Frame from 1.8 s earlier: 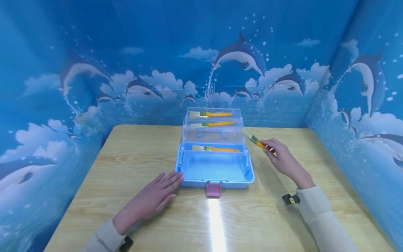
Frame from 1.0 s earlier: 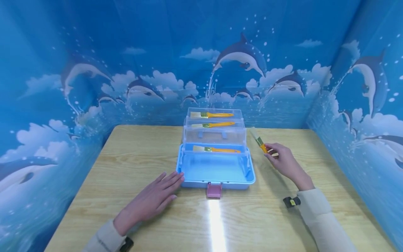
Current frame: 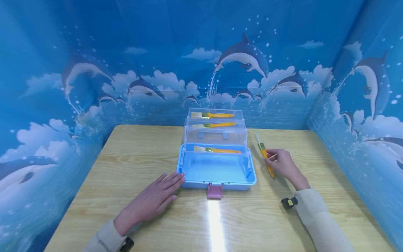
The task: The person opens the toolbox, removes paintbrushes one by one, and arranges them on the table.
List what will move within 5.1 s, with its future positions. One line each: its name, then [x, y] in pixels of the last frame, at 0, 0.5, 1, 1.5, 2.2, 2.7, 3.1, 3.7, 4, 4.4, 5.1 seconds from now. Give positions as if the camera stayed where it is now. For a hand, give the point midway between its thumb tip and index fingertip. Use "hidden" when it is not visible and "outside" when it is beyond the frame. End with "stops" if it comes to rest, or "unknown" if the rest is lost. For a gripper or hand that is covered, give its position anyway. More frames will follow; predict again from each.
orange-handled paintbrush: [265, 155] [263, 150] [263, 150] [265, 151] [261, 154] [260, 156] [260, 162] stops
right hand: [265, 155] [265, 155] [262, 157] [262, 162] [260, 161] [260, 160] [262, 158] [257, 156] [250, 153] [238, 147] [222, 147]

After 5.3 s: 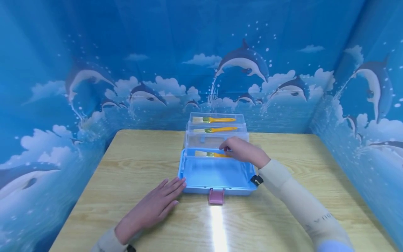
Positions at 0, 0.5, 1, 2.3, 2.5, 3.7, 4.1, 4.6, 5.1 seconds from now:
orange-handled paintbrush: [218, 155] [218, 151] [219, 150] [220, 147] [221, 147] [226, 146] [230, 148] [236, 148] [240, 149]
right hand: [221, 154] [221, 153] [220, 153] [222, 150] [223, 150] [228, 149] [233, 152] [239, 151] [244, 153]

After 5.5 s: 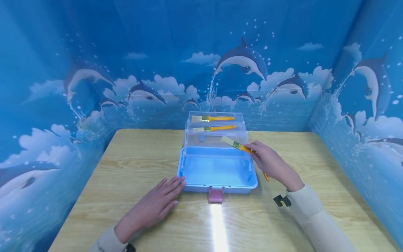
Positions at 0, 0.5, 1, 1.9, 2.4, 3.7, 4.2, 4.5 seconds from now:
orange-handled paintbrush: [243, 148] [247, 149] [250, 148] [255, 149] [259, 152] [265, 154] [269, 156] [270, 156]
right hand: [246, 152] [250, 152] [253, 151] [257, 153] [260, 154] [266, 157] [270, 159] [272, 159]

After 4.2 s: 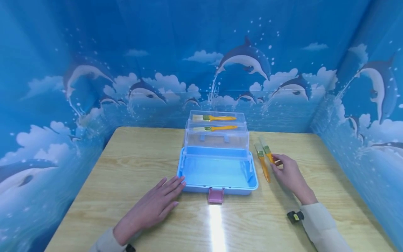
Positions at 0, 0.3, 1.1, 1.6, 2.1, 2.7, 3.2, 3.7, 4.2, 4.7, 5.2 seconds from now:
orange-handled paintbrush: [270, 157] [269, 157] [274, 160] [278, 162] [276, 163] [276, 164] [272, 163] [272, 163] [274, 170] stops
right hand: [272, 160] [273, 160] [278, 159] [280, 162] [279, 164] [279, 166] [278, 166] [278, 167] [279, 165] [267, 162] [243, 143]

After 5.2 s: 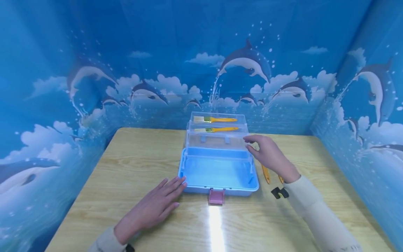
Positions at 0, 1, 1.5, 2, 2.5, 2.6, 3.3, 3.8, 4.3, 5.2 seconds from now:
orange-handled paintbrush: [216, 130] [216, 130] [216, 130] [216, 130] [216, 126] [216, 125] [218, 124] [223, 122] [228, 125] [242, 128]
right hand: [244, 144] [223, 128] [217, 131] [216, 132] [216, 128] [216, 127] [218, 126] [223, 124] [230, 127] [244, 131]

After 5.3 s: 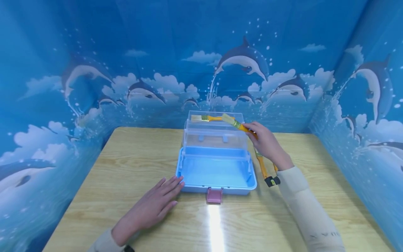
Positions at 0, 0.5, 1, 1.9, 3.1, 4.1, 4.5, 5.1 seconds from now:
orange-handled paintbrush: [242, 127] [251, 131] [257, 136] [269, 150] [285, 160] [292, 162] stops
right hand: [243, 129] [251, 132] [257, 138] [269, 152] [286, 161] [291, 164] stops

